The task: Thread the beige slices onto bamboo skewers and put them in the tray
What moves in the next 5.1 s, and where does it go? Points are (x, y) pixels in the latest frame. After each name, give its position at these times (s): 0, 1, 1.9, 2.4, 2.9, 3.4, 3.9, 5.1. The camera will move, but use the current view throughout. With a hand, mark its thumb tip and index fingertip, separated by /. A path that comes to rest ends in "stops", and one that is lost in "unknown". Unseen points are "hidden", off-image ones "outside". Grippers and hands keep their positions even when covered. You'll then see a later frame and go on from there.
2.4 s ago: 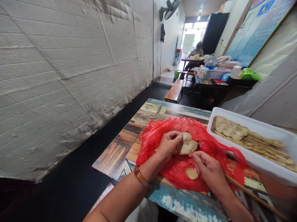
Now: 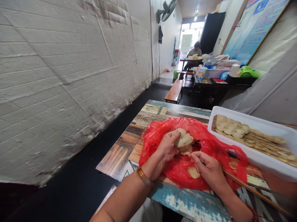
bamboo skewer with beige slices: (186, 144) (192, 147) (207, 140) (204, 141) (206, 140) (203, 143) (189, 151) (190, 149)
beige slice: (181, 133) (188, 138) (203, 131) (201, 132) (202, 132) (199, 134) (185, 143) (186, 141)
beige slice: hidden hidden hidden (185, 136) (188, 140) (181, 132) (175, 128) (178, 130)
left hand: (182, 131)/(186, 136) (191, 139)/(194, 141) unknown
right hand: (193, 156)/(189, 159) (193, 153)/(193, 162) (211, 146)/(208, 152) (208, 147)/(203, 151) (210, 146)/(205, 152) (207, 150)/(202, 153) (194, 158)/(192, 164) (194, 156)/(191, 161)

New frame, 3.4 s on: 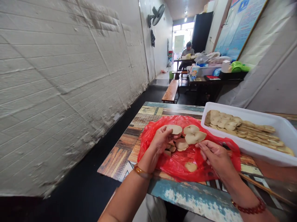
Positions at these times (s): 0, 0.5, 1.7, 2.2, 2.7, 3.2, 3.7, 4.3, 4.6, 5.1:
bamboo skewer with beige slices: (195, 138) (184, 147) stops
beige slice: (191, 129) (180, 139) stops
beige slice: (174, 129) (169, 126) (172, 128) (171, 126) (171, 127) (172, 128) (172, 130) stops
left hand: (175, 128)/(176, 128) (171, 128)/(168, 125) (174, 130)/(172, 126) stops
right hand: (199, 144)/(196, 148) (188, 152)/(187, 158) (188, 151)/(187, 156) stops

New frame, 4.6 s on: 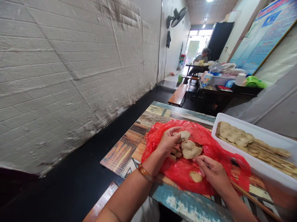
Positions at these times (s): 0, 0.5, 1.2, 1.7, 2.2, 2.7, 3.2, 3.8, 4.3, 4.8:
bamboo skewer with beige slices: (192, 152) (192, 151) (192, 151) (191, 151) (192, 150) (188, 143) (190, 141) (192, 144) (189, 146) hidden
beige slice: (188, 145) (188, 144) (188, 144) (188, 144) (190, 141) (183, 135) (186, 131) (187, 131) (185, 133) (187, 136)
beige slice: (184, 136) (184, 135) (186, 134) (185, 135) (187, 132) (177, 128) (182, 124) (183, 124) (178, 126) hidden
left hand: (183, 136)/(183, 129) (182, 131)/(182, 128) (185, 133)/(186, 137) (184, 133)/(183, 138) (182, 129)/(189, 135) (184, 132)/(185, 132) (193, 141)/(193, 138) (197, 144)/(199, 143) (184, 132)/(186, 131) (189, 136)/(189, 135)

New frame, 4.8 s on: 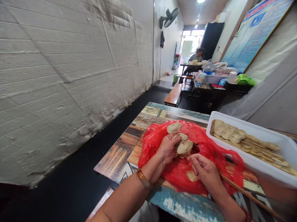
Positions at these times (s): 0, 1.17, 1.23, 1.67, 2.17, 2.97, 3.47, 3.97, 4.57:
bamboo skewer with beige slices: hidden (184, 149) (184, 149) (185, 148) (189, 151) (209, 141) (209, 142) (200, 148) (192, 153)
beige slice: (182, 137) (179, 141) (179, 141) (180, 139) (185, 141) (206, 132) (206, 132) (195, 138) (185, 144)
beige slice: hidden (173, 132) (174, 132) (176, 132) (182, 133) (203, 124) (203, 123) (191, 129) (180, 136)
beige slice: hidden hidden hidden hidden hidden (187, 150) (188, 140) (178, 132) (172, 129)
left hand: (183, 137)/(184, 136) (176, 131)/(176, 129) (177, 131)/(177, 130) (175, 130)/(178, 130) (181, 133)/(184, 136) (184, 150)/(184, 149) (187, 141)/(183, 141) (177, 132)/(177, 129) (171, 129)/(170, 126)

